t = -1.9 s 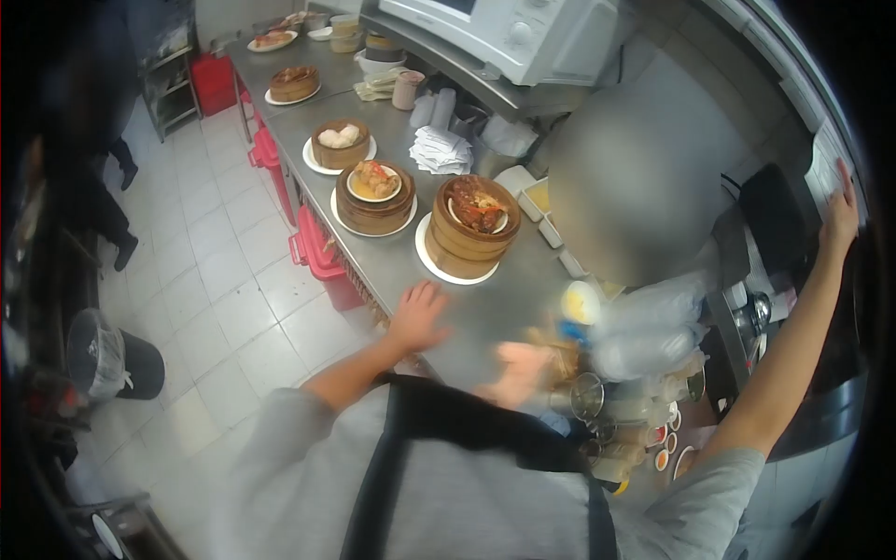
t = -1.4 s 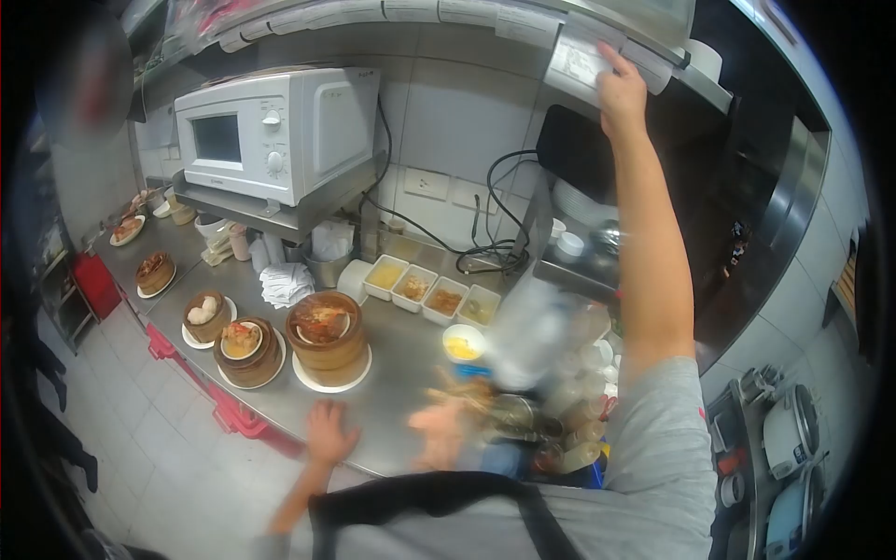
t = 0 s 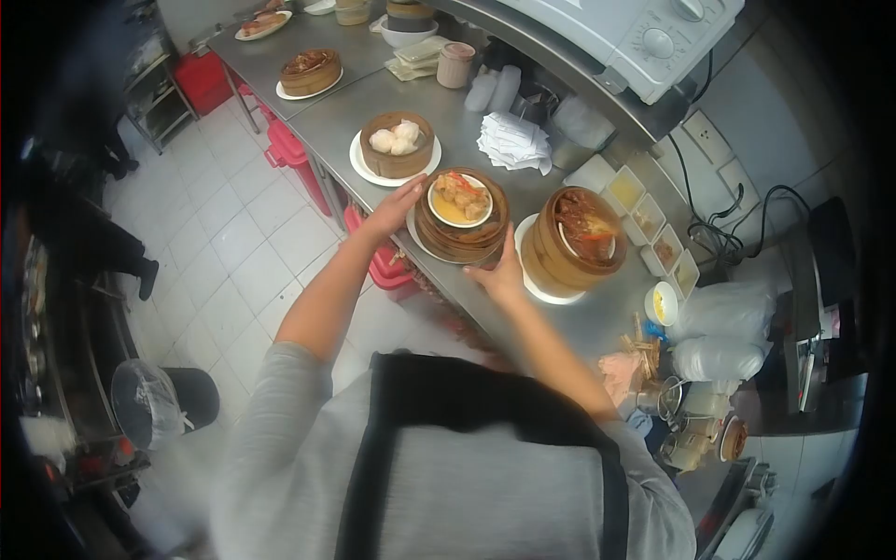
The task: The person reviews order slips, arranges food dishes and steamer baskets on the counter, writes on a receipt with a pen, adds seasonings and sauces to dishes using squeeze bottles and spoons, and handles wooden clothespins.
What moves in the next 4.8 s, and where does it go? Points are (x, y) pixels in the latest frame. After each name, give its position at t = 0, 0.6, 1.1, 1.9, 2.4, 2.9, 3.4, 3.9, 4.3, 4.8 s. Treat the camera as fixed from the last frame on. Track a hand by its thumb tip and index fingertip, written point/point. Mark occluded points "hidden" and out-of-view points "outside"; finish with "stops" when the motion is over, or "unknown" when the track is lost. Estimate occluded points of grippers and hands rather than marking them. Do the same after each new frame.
bamboo steamer stack with pork rib dish on white plate: (461, 220) (458, 213) (453, 214) (457, 213) (445, 213) (362, 237) (302, 236) (389, 320) (472, 393) (593, 390)
small white bowl of pork ribs: (459, 199) (459, 196) (453, 193) (463, 203) (453, 205) (360, 232) (297, 231) (385, 311) (472, 384) (598, 383)
bamboo steamer of white dumplings on plate: (395, 147) (395, 147) (395, 147) (395, 147) (395, 147) (395, 147) (432, 195) (511, 361) (594, 522) (665, 520)
left hand: (421, 185)/(425, 174) (421, 192)/(418, 176) (428, 197)/(415, 189) (409, 183)/(410, 188) (395, 184)/(405, 185) (314, 236)/(315, 223) (256, 246)/(270, 236) unknown
right hand: (466, 272)/(512, 223) (475, 260)/(504, 224) (462, 220)/(461, 221) (508, 239)/(508, 242) (496, 216)/(497, 210) (447, 162)/(450, 164) (455, 229)/(461, 228) (517, 404)/(529, 383) (569, 548)/(581, 543) (643, 525)/(648, 527)

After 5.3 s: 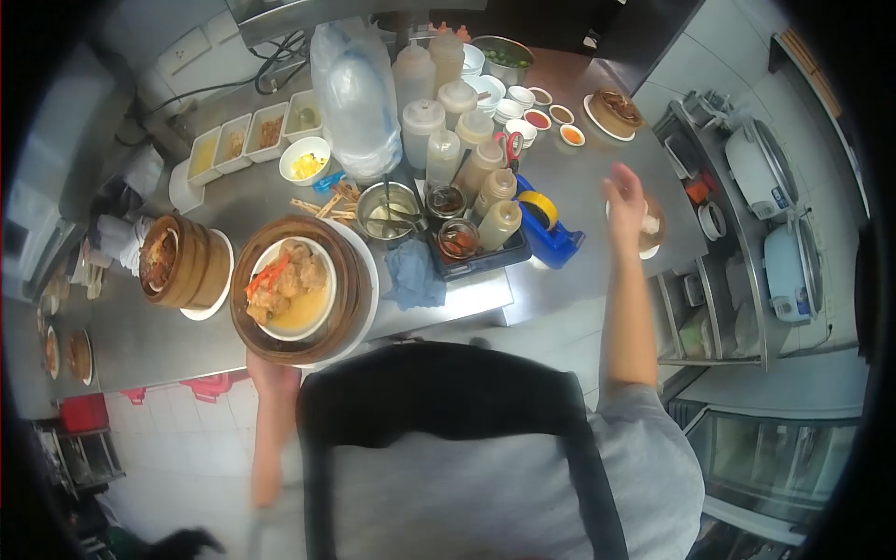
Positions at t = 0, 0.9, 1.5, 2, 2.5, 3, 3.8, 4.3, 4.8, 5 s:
bamboo steamer stack with pork rib dish on white plate: (301, 293) (348, 305) (326, 296) (336, 287) (334, 293) (315, 293) (330, 281) (327, 274) (334, 262) (340, 257)
small white bowl of pork ribs: (291, 287) (343, 301) (315, 292) (322, 283) (317, 288) (309, 289) (327, 276) (327, 270) (332, 257) (339, 250)
squeeze bottle of yellowish oil: (442, 158) (446, 140) (695, 151) (672, 221) (685, 223) (468, 102) (428, 143) (437, 157) stops
left hand: (252, 327)/(265, 307) (294, 349)/(296, 335) (288, 333)/(293, 316) (303, 324)/(303, 307) (296, 334)/(297, 316) (263, 329)/(271, 310) (270, 295)/(278, 282) (267, 290)/(276, 275) (272, 275)/(282, 259) (276, 267)/(289, 252)
right hand: (604, 181)/(615, 168) (451, 143)/(437, 109) (682, 164)/(699, 140) (673, 231)/(679, 215) (682, 234)/(692, 225) (466, 118)/(481, 68) (433, 154)/(421, 108) (449, 180)/(447, 175) (457, 214)/(460, 215) (456, 208)/(457, 210)

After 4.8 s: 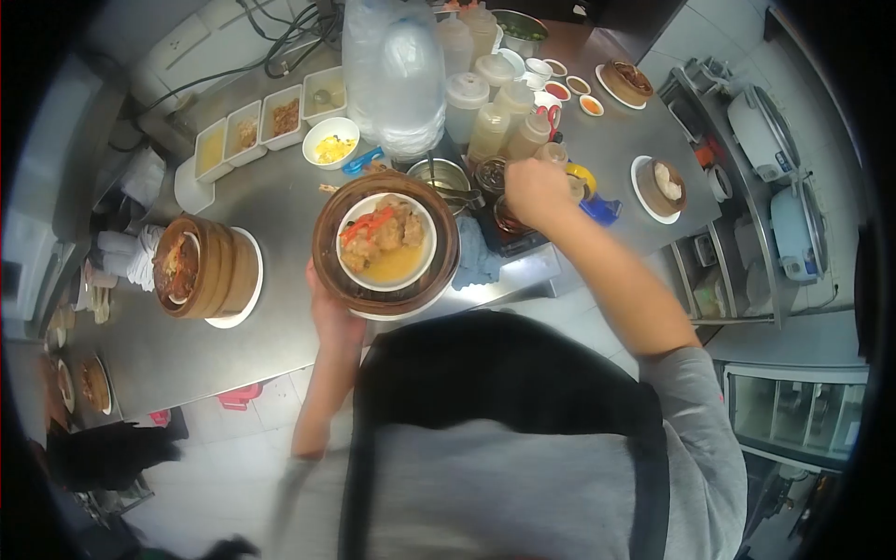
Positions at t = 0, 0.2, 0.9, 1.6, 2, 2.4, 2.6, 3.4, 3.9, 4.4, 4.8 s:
bamboo steamer stack with pork rib dish on white plate: (386, 246) (393, 241) (401, 236) (408, 219) (410, 221) (404, 223) (398, 230) (385, 264) (405, 253) (414, 248) (422, 246)
small white bowl of pork ribs: (385, 241) (393, 234) (400, 230) (408, 210) (413, 215) (404, 216) (399, 223) (383, 257) (405, 246) (415, 241) (426, 240)
small metal condiment spoon: (500, 174) (501, 173) (497, 180) (497, 179) (430, 205) (509, 160) (494, 176) hidden hidden hidden hidden
long metal condiment spoon: hidden hidden hidden hidden hidden hidden hidden (534, 224) (524, 218) (560, 219) (473, 221)
left hand: (318, 268)/(326, 249) (323, 259)/(335, 241) (329, 250)/(343, 231) (337, 232)/(341, 222) (339, 234)/(349, 224) (334, 238)/(342, 227) (325, 254)/(336, 240) (324, 285)/(327, 270) (338, 271)/(348, 253) (346, 263)/(354, 246) (356, 259)/(358, 242)
right hand: (518, 188)/(519, 189) (514, 183)/(512, 184) (509, 183)/(502, 178) (527, 188)/(512, 179) (470, 228)/(456, 211) (542, 187)/(530, 176) (511, 180)/(510, 173) (559, 235)/(555, 228) (537, 221)/(546, 220) (598, 225)/(595, 234) (539, 213)/(540, 222)

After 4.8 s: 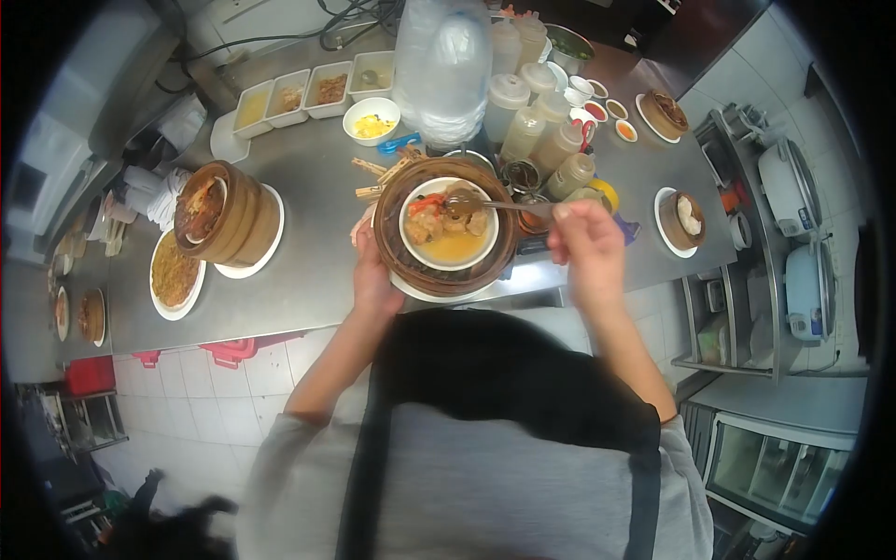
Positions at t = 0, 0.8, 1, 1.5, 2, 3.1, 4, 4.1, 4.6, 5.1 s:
bamboo steamer stack with pork rib dish on white plate: (444, 228) (421, 226) (416, 226) (604, 229) (693, 240) (673, 207) stops
small white bowl of pork ribs: (448, 223) (422, 218) (415, 219) (608, 221) (697, 238) (676, 203) (679, 197) stops
long metal condiment spoon: (497, 204) (578, 212) (555, 216) hidden hidden hidden hidden hidden hidden hidden
peach-colored cloth: hidden hidden hidden (390, 232) (390, 232) (390, 232) (390, 232) (383, 226) (369, 219) (330, 224)
left hand: (378, 228)/(383, 213) (352, 236)/(365, 217) (348, 240)/(361, 223) (568, 218)/(567, 206) (678, 229)/(670, 218) (642, 182)/(623, 198) (411, 268)/(397, 250) (396, 249)/(386, 238) (365, 224)/(357, 214) (329, 239)/(324, 217)
right hand: (561, 207)/(560, 216) (618, 224)/(615, 231) (575, 222)/(580, 222) (669, 253)/(661, 248) (690, 224)/(678, 222) (703, 211)/(694, 204) (752, 182)/(753, 170) (717, 197)/(715, 170) (369, 208)/(351, 204) (348, 175)/(336, 137)

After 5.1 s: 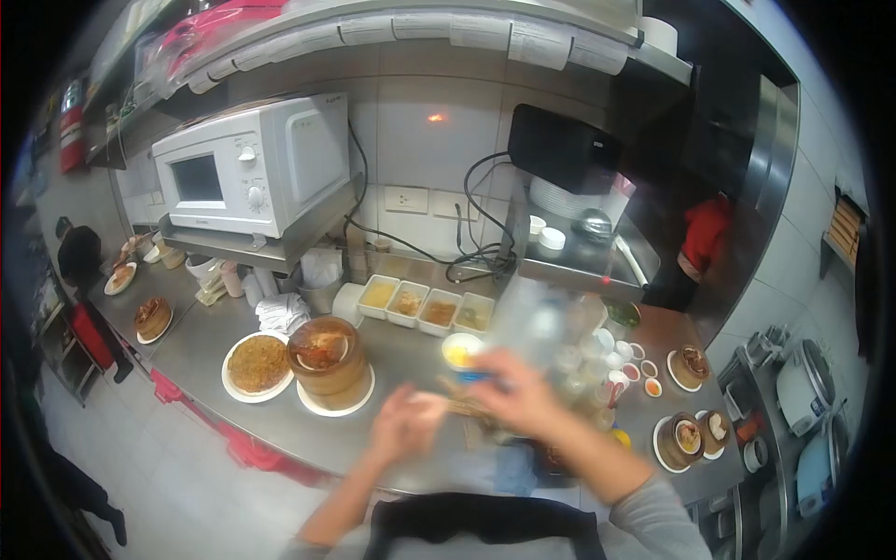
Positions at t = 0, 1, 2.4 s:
left hand: (424, 422)/(426, 407) (404, 452)/(399, 434) (435, 425)/(437, 409)
right hand: (472, 390)/(473, 367) (562, 71)/(557, 51) (469, 460)/(467, 452)

